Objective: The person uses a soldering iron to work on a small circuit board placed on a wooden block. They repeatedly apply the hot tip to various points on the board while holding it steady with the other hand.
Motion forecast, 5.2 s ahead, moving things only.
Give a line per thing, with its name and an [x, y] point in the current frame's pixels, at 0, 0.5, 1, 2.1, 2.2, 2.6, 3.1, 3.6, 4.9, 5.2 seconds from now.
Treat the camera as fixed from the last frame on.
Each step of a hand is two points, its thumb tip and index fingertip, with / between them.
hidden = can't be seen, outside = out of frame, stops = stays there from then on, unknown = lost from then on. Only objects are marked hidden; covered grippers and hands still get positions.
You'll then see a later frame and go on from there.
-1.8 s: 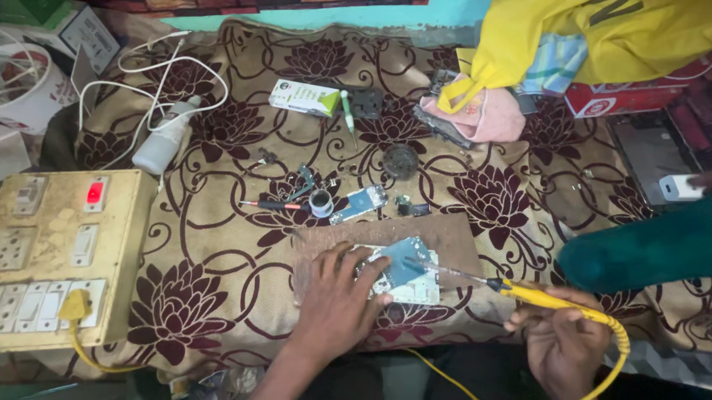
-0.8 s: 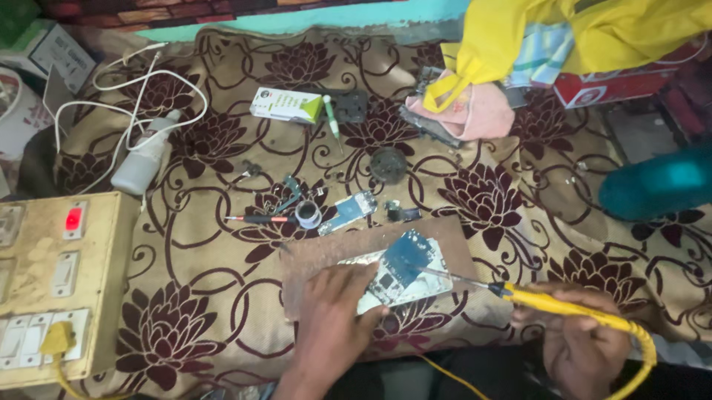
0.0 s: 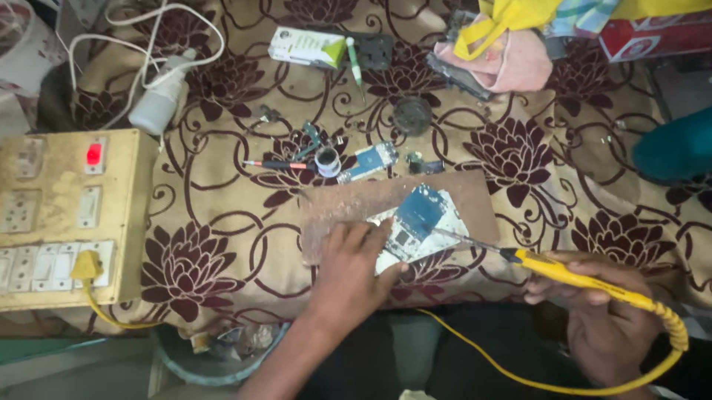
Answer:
yellow soldering iron: [547, 267] [549, 260] [552, 265] [512, 250] [506, 254] [498, 248] [493, 238] [539, 241] [530, 238] [541, 236]
large blue circuit board: [415, 221] [422, 212] [412, 215] [403, 206] stops
white phone frame: [423, 234] [427, 228] [410, 214] [398, 205] stops
left hand: [404, 269]/[387, 219] [397, 230]/[394, 202] [377, 221]/[382, 201] [381, 244]/[366, 195] [386, 242]/[367, 198] [388, 239]/[369, 199] stops
right hand: [598, 296]/[573, 272] [609, 283]/[585, 263] [613, 293]/[591, 267] [549, 270]/[542, 254] [556, 269]/[545, 250] [545, 264]/[532, 244] [533, 235]/[521, 226] [579, 238]/[567, 243] [568, 226]/[568, 243] [579, 226]/[564, 240]

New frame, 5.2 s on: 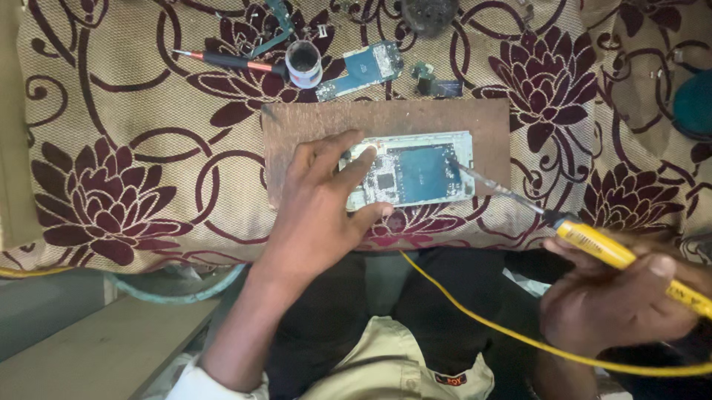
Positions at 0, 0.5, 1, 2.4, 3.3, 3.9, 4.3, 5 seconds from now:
yellow soldering iron: [594, 244] [591, 229] [590, 228] [590, 232] [612, 231] [585, 201] [642, 149] [630, 142]
large blue circuit board: [414, 174] [414, 174] [410, 173] [418, 171] [429, 171] [428, 157] [433, 153] [445, 128]
white phone frame: [407, 171] [407, 171] [403, 170] [411, 167] [424, 167] [424, 152] [427, 150] [437, 120]
flat brown wooden block: [387, 151] [387, 151] [387, 151] [392, 145] [402, 140] [399, 130] stops
left hand: [387, 215]/[369, 156] [388, 212]/[370, 154] [387, 213]/[368, 152] [388, 204]/[374, 147] [397, 184]/[381, 127] [403, 170]/[378, 107] [406, 171]/[383, 105] [393, 144]/[389, 69]
right hand: [665, 257]/[622, 255] [653, 244]/[619, 239] [654, 244]/[614, 239] [645, 247]/[607, 247] [669, 271]/[631, 245] [613, 217]/[627, 210] outside/[673, 142] [705, 146]/[676, 137]

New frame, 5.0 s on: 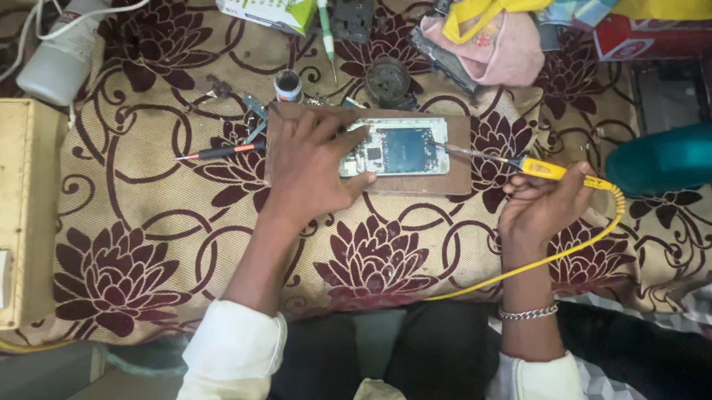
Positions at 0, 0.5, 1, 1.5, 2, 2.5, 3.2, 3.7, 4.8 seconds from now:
yellow soldering iron: [544, 170] [545, 168] [546, 170] [543, 167] [544, 164] [542, 158] [542, 158] [543, 160] [403, 172]
large blue circuit board: [398, 151] [398, 150] [397, 152] [396, 151] [410, 143] stops
small white flux jar: [288, 86] [288, 86] [288, 86] [288, 86] [288, 86] [288, 86] [303, 91] [312, 95] [336, 116]
left hand: [370, 180]/[362, 129] [371, 180]/[362, 130] [372, 180]/[361, 132] [372, 179]/[361, 129] [285, 115]/[261, 93] [280, 116]/[264, 97] [307, 109]/[294, 73] [308, 118]/[304, 76] [321, 125]/[327, 98]
right hand: [590, 165]/[573, 163] [590, 165]/[577, 161] [586, 167]/[578, 162] [583, 164]/[578, 162] [586, 157]/[582, 154] [586, 153]/[581, 152] [584, 153]/[577, 154] [584, 155]/[577, 156] [406, 187]/[432, 179]

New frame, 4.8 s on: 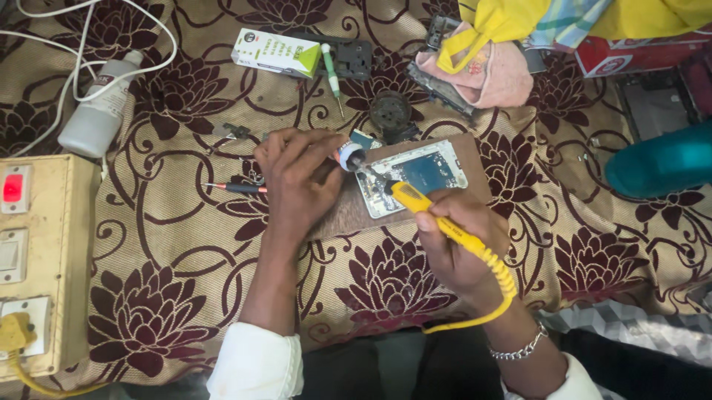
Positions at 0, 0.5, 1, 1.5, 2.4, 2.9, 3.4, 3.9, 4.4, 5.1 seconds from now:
yellow soldering iron: [416, 201] [437, 188] [437, 192] [429, 192] [560, 172] [566, 183] [561, 185] [554, 194] stops
small white flux jar: [349, 156] [348, 156] [350, 156] [351, 155] [321, 134] [303, 137] [309, 140] stops
left hand: [335, 164]/[341, 141] [346, 165]/[343, 136] [347, 169]/[342, 135] [338, 165]/[343, 136] [318, 151]/[309, 127] [305, 151]/[289, 139] [320, 152]/[316, 135] [386, 206]/[379, 175] [387, 217]/[374, 170] [379, 211]/[375, 172]
right hand: [420, 214]/[443, 206] [459, 197]/[476, 192] [452, 204]/[469, 197] [446, 203]/[465, 194] [610, 171]/[584, 171] [614, 181]/[600, 177] [621, 187]/[586, 183] [601, 189]/[583, 191] [598, 188]/[577, 191] [597, 188]/[575, 192]

